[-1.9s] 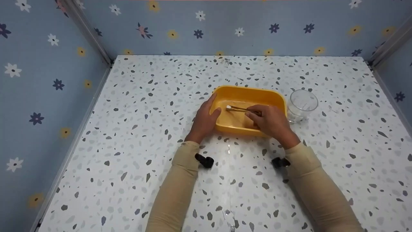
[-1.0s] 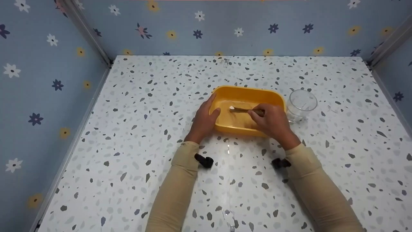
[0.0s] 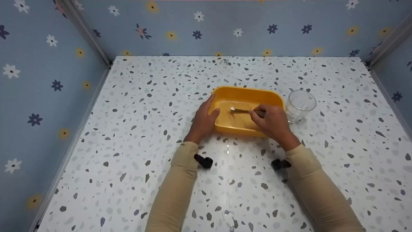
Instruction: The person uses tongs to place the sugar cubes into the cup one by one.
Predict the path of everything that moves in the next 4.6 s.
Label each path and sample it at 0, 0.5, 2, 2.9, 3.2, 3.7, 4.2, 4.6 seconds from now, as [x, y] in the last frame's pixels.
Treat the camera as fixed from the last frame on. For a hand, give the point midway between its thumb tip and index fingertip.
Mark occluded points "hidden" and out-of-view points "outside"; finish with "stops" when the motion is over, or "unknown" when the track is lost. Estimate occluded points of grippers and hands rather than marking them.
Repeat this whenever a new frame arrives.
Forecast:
metal tongs: [248, 111] [249, 111] [256, 107] [263, 108] [268, 107] [275, 104] [286, 99] [294, 95]
white sugar cube: [232, 109] [233, 109] [237, 100] [243, 101] [247, 98] [252, 95] [263, 88] [270, 85]
right hand: [247, 110] [249, 110] [255, 105] [262, 107] [268, 105] [275, 102] [286, 96] [293, 93]

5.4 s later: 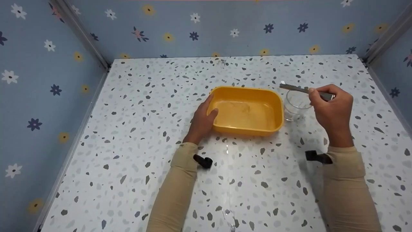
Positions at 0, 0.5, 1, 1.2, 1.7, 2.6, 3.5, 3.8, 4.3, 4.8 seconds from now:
metal tongs: [306, 91] [319, 91] [320, 96] [319, 97] [319, 96] [307, 109] [305, 130] [301, 133] stops
white sugar cube: [283, 82] [294, 85] hidden hidden hidden hidden hidden hidden hidden hidden
right hand: [307, 89] [318, 89] [320, 93] [319, 93] [320, 93] [308, 106] [305, 127] [299, 130] [294, 131] [294, 131]

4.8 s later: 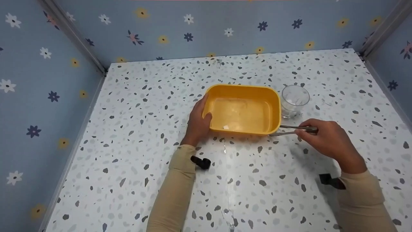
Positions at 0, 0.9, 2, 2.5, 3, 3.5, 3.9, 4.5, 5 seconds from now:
metal tongs: [295, 130] [301, 129] [306, 116] [286, 112] [264, 112] [257, 114] [247, 116] [240, 119] [236, 122]
right hand: [290, 129] [299, 128] [309, 112] [287, 108] [266, 111] [257, 111] [248, 113] [238, 116] [235, 121]

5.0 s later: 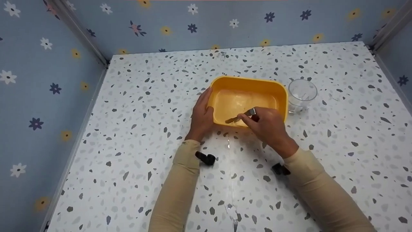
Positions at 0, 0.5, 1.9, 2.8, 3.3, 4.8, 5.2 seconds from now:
metal tongs: [241, 117] [241, 117] [259, 105] [298, 85] [317, 81] [326, 86] [318, 94]
white sugar cube: hidden hidden [243, 105] [275, 85] [292, 82] hidden hidden
right hand: [240, 116] [238, 117] [259, 102] [297, 82] [318, 79] [332, 81] [326, 89]

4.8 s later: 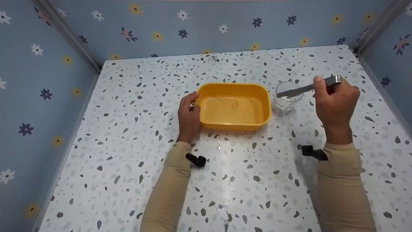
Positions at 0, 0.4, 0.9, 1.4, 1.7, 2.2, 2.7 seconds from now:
metal tongs: [309, 87] [301, 95] [297, 106] [287, 123] [287, 130] [286, 136] [286, 140]
right hand: [315, 82] [309, 90] [301, 98] [285, 113] [277, 123] [273, 128] [270, 133]

